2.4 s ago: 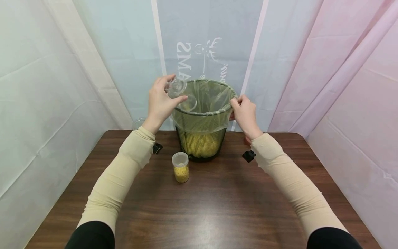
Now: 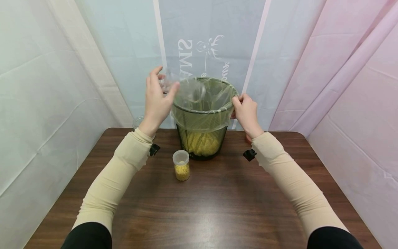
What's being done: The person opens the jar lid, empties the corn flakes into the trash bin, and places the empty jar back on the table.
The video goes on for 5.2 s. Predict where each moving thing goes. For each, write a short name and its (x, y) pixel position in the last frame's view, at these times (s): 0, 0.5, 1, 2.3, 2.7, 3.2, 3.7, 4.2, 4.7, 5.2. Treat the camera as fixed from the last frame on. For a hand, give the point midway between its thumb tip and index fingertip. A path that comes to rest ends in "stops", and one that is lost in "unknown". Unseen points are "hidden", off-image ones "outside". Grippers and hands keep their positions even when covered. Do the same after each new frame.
empty clear plastic jar: (183, 86) (181, 89) (181, 91) (181, 90) (179, 89) (169, 87) (160, 89) (158, 94) (154, 99) (150, 107)
left hand: (173, 74) (174, 79) (175, 86) (171, 96) (170, 98) (169, 96) (165, 100) (164, 106) (162, 109) (158, 114)
right hand: (240, 100) (240, 101) (239, 100) (244, 99) (244, 100) (245, 102) (244, 109) (243, 116) (240, 123) (237, 132)

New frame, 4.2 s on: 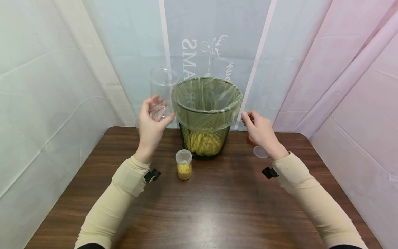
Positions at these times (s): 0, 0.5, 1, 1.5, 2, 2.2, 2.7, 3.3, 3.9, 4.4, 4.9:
empty clear plastic jar: (162, 93) (159, 98) (154, 105) (154, 114) (153, 122) (152, 125) (149, 130) (145, 134) (142, 138) stops
left hand: (168, 105) (166, 108) (162, 113) (160, 120) (158, 129) (157, 132) (154, 138) (149, 142) (144, 145) stops
right hand: (247, 116) (243, 123) (241, 132) (239, 141) (240, 149) (241, 152) (244, 161) (250, 164) (258, 164) (260, 164) (264, 163)

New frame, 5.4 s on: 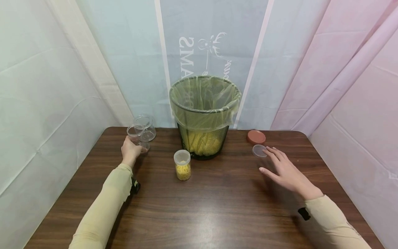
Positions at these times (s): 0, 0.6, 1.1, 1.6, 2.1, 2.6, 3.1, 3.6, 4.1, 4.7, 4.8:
left hand: (142, 145) (141, 147) (139, 145) (137, 145) (132, 147) (136, 148) (145, 150) (149, 150) (153, 151) stops
right hand: (267, 161) (269, 161) (269, 160) (267, 161) (260, 163) (249, 164) (235, 166) (220, 166) (204, 162) (190, 161) (189, 161)

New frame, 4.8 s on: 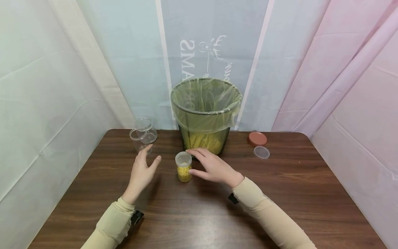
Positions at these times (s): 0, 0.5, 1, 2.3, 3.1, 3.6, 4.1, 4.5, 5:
clear jar of corn flakes: (184, 169) (184, 169) (183, 169) (197, 167) (207, 162) (215, 161) (217, 162) (217, 164) (212, 163)
translucent screw lid: (183, 159) (183, 159) (183, 159) (200, 158) (215, 154) (226, 153) (231, 151) (230, 153) (226, 153)
left hand: (157, 152) (157, 153) (159, 154) (180, 158) (199, 162) (212, 167) (216, 169) (216, 171) (211, 168)
right hand: (190, 162) (184, 162) (184, 161) (200, 160) (215, 155) (226, 152) (231, 152) (230, 152) (226, 147)

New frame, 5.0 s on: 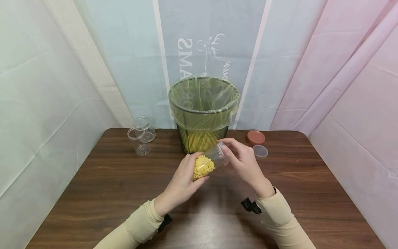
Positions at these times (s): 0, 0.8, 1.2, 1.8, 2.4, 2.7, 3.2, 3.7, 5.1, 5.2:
clear jar of corn flakes: (210, 162) (212, 164) (212, 165) (213, 166) (214, 166) (215, 167) (216, 173) (215, 173) (213, 165) (212, 165)
translucent screw lid: (224, 152) (226, 154) (226, 155) (227, 155) (229, 156) (229, 156) (230, 160) (231, 163) (228, 156) (228, 157)
left hand: (209, 167) (207, 168) (210, 169) (212, 170) (214, 171) (215, 172) (219, 182) (218, 182) (211, 170) (212, 171)
right hand: (224, 146) (228, 149) (228, 149) (230, 151) (232, 152) (232, 152) (233, 156) (235, 157) (229, 148) (229, 149)

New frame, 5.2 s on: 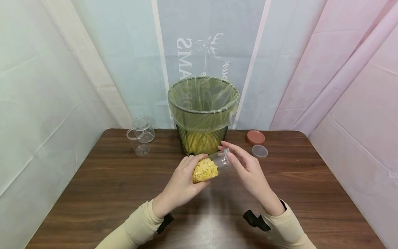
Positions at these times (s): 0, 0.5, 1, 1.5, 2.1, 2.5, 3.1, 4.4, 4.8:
clear jar of corn flakes: (212, 166) (211, 169) (213, 174) (213, 169) (211, 165) (210, 165) (211, 167) (213, 171) (214, 178)
translucent screw lid: (228, 157) (227, 159) (229, 164) (230, 159) (227, 156) (226, 156) (227, 156) (229, 160) (228, 168)
left hand: (211, 171) (214, 177) (216, 183) (214, 178) (209, 171) (210, 171) (213, 175) (214, 182) (214, 192)
right hand: (228, 149) (227, 153) (228, 159) (237, 146) (231, 150) (229, 150) (232, 153) (228, 157) (228, 167)

